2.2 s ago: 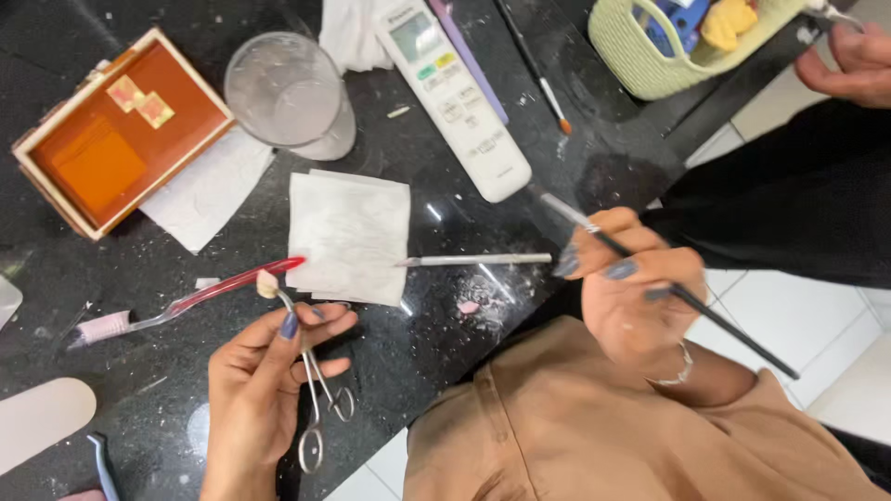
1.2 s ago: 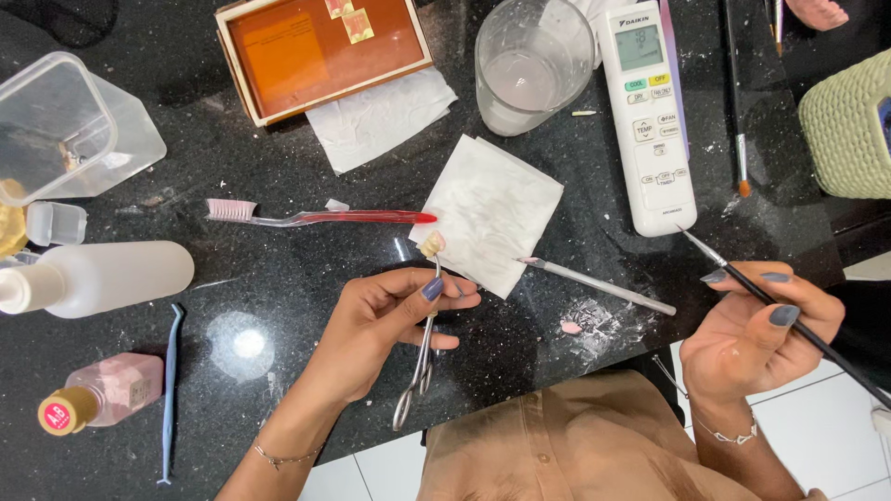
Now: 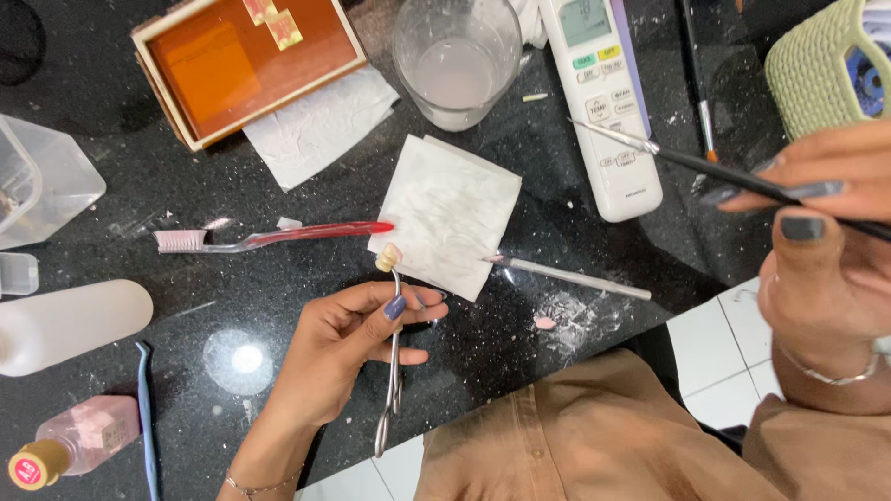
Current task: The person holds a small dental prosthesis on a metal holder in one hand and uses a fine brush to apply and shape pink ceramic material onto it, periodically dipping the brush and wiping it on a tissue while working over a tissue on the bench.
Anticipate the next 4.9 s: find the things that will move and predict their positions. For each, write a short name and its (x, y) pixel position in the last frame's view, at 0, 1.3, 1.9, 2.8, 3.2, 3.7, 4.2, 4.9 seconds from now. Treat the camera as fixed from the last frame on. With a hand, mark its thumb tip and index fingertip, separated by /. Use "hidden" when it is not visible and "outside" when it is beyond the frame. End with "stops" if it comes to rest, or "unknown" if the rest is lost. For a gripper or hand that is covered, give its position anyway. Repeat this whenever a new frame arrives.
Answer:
fine black-handled brush: (752, 184) (610, 276) (708, 350) (724, 373) (718, 369) (715, 369) (703, 346) (614, 254)
metal locking forceps: (394, 359) (386, 349) (379, 350) (370, 357) (371, 355) (376, 360) (440, 378) (452, 351)
small dental prosthesis: (388, 257) (376, 245) (367, 246) (355, 250) (357, 251) (364, 255) (438, 281) (448, 248)
left hand: (398, 306)/(421, 299) (386, 295)/(411, 276) (378, 297)/(404, 285) (368, 301)/(391, 294) (369, 301)/(395, 292) (377, 304)/(402, 296) (443, 323)/(468, 320) (449, 299)/(479, 288)
right hand: (782, 212)/(809, 178) (613, 281)/(597, 263) (670, 332)/(678, 299) (631, 341)/(622, 336) (628, 339)/(619, 332) (624, 343)/(615, 331) (652, 348)/(631, 325) (551, 254)/(564, 233)

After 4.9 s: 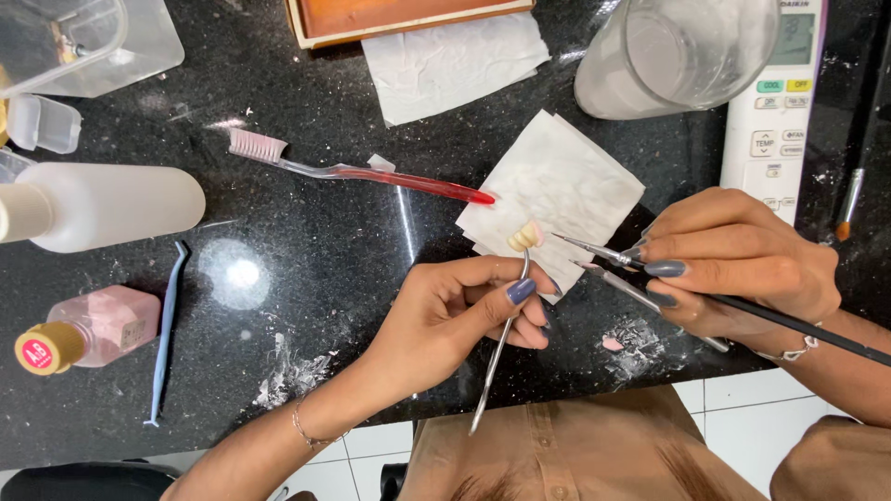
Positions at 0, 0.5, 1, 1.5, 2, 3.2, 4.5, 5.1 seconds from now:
fine black-handled brush: (724, 301) (712, 321) (711, 322) (710, 320) (723, 310) (724, 320) (724, 323) (725, 328)
metal locking forceps: (501, 342) (501, 354) (501, 356) (501, 357) (528, 295) stops
small dental prosthesis: (526, 237) (532, 253) (529, 257) (531, 260) (551, 274) (546, 275) stops
left hand: (515, 289)/(544, 286) (523, 303)/(552, 305) (522, 307)/(551, 307) (521, 308)/(551, 313) (516, 304)/(552, 315) (514, 306)/(548, 327) stops
right hand: (645, 278)/(674, 263) (641, 318)/(673, 292) (633, 311)/(665, 289) (626, 304)/(667, 289) (690, 318)/(711, 294) (692, 316)/(701, 305) (706, 313)/(723, 309) (686, 322)/(698, 318)

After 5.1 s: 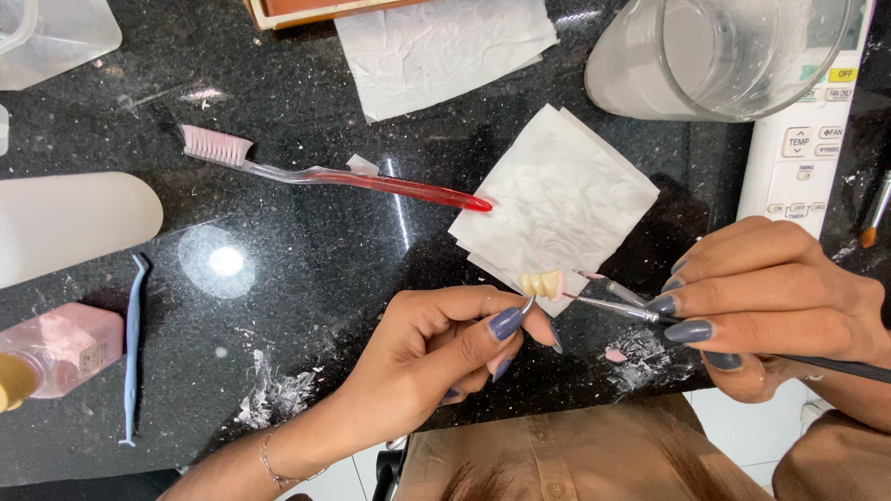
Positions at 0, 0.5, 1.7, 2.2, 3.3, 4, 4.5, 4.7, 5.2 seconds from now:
fine black-handled brush: (738, 341) (738, 348) (733, 335) (759, 314) (733, 323) (733, 334) stops
left hand: (507, 322)/(543, 338) (509, 320)/(545, 338) (507, 319)/(542, 332) (508, 315)/(541, 320) stops
right hand: (695, 332)/(709, 330) (708, 343)/(721, 337) (697, 324)/(710, 321) (747, 310)/(756, 291) (708, 312)/(717, 303) (706, 346)/(721, 319) (692, 325)/(696, 310) (707, 338)/(724, 317) (695, 321)/(700, 309)

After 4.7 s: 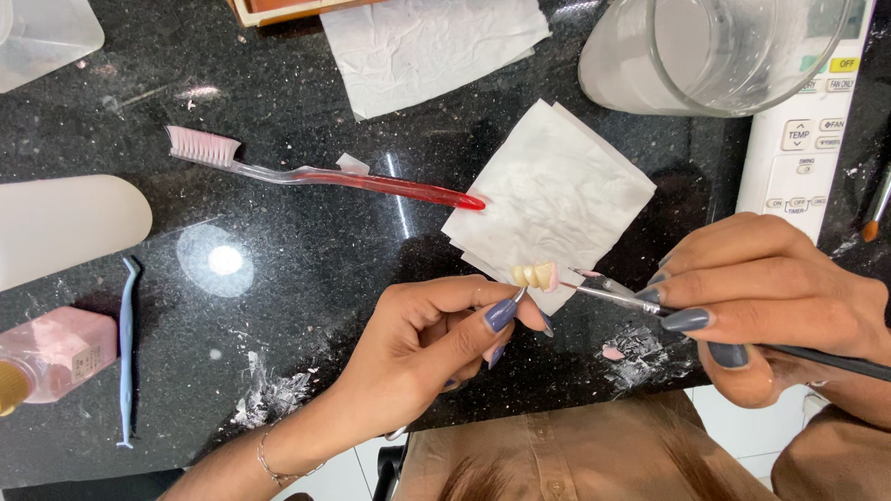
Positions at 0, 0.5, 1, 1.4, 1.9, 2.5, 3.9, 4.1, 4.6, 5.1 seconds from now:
fine black-handled brush: (731, 333) (727, 332) (730, 347) (726, 343) (732, 340) (858, 230) (731, 244) (702, 263) (688, 282) (758, 331)
metal locking forceps: (518, 296) (518, 297) (519, 296) (518, 297) (519, 298) (515, 293) (442, 325) (440, 317) (442, 319) (435, 328)
small dental prosthesis: (535, 276) (535, 276) (535, 275) (535, 276) (536, 276) (533, 271) (515, 219) (510, 213) (512, 217) (500, 226)
left hand: (501, 313)/(536, 321) (499, 312)/(534, 321) (501, 313)/(535, 321) (501, 313)/(535, 322) (501, 314)/(535, 322) (499, 309)/(533, 312) (483, 269)/(517, 249) (478, 268)/(513, 235) (483, 271)/(520, 228) (473, 276)/(507, 232)
right hand: (705, 334)/(722, 313) (693, 317)/(697, 306) (684, 341)/(697, 321) (694, 330)/(695, 321) (696, 351)/(704, 319) (760, 248)/(774, 229) (753, 266)/(746, 242) (730, 291)/(713, 261) (680, 312)/(692, 283) (757, 335)/(746, 314)

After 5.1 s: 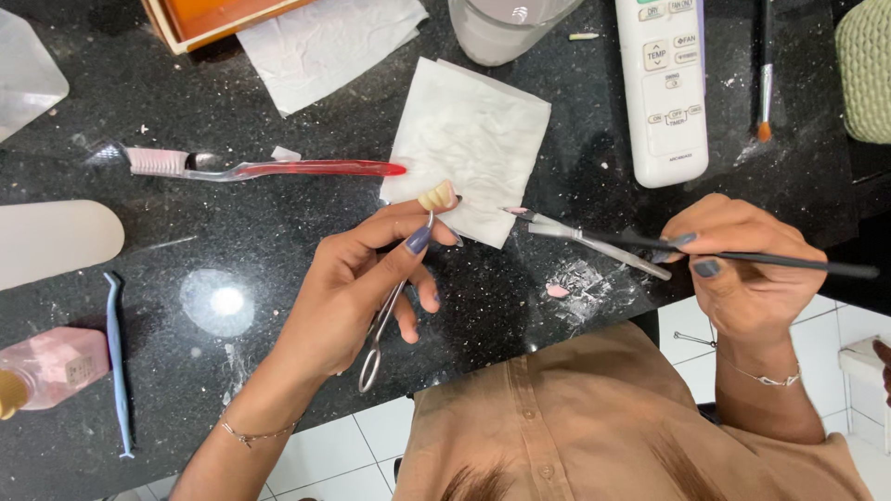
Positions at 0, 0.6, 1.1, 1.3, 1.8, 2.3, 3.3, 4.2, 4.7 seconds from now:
fine black-handled brush: (696, 250) (735, 247) (733, 241) (733, 239) (736, 234) (705, 264) (686, 300) (690, 307) (688, 308)
metal locking forceps: (394, 299) (388, 306) (390, 306) (390, 307) (393, 308) (417, 349) (429, 341) stops
small dental prosthesis: (437, 196) (433, 205) (434, 206) (434, 207) (437, 209) (484, 252) (489, 255) stops
left hand: (419, 244)/(448, 203) (415, 249)/(448, 241) (415, 249)/(449, 245) (416, 251)/(448, 241) (419, 253)/(451, 237) (461, 293)/(483, 301) (461, 287)/(487, 305) stops
right hand: (692, 253)/(685, 240) (722, 257)/(699, 250) (712, 247)/(690, 248) (709, 245)/(687, 248) (735, 237)/(709, 238) (738, 275)/(738, 257) (688, 322)/(710, 280) (688, 318)/(702, 289) (694, 316)/(703, 287)

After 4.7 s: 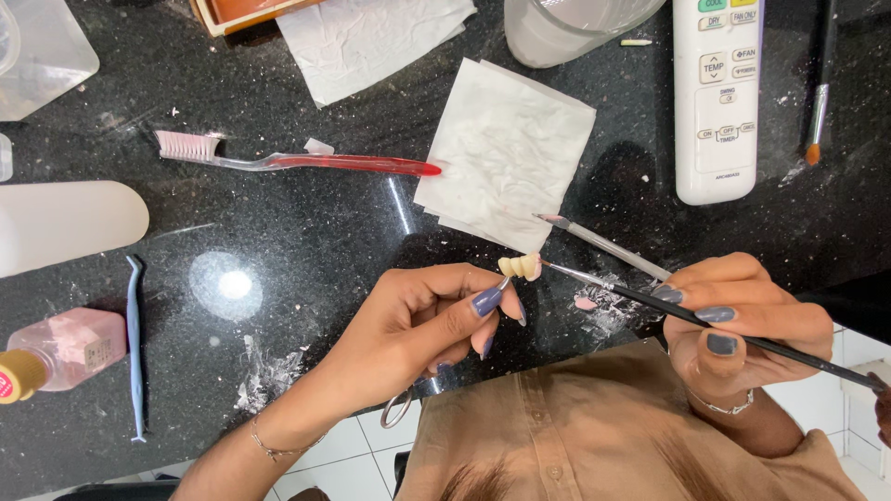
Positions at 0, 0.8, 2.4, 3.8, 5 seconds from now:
fine black-handled brush: (717, 328) (717, 330) (715, 330) (673, 309) (680, 335)
metal locking forceps: (448, 345) (449, 345) (451, 345) (415, 322) (438, 335)
small dental prosthesis: (519, 267) (521, 270) (521, 269) (464, 241) (512, 256)
left hand: (489, 298)/(515, 316) (488, 301)/(514, 318) (490, 299)/(516, 316) (440, 279)/(471, 280) (476, 295)/(519, 286)
right hand: (723, 338)/(733, 307) (719, 341)/(730, 310) (719, 340)/(726, 311) (712, 328)/(682, 302) (683, 342)/(669, 317)

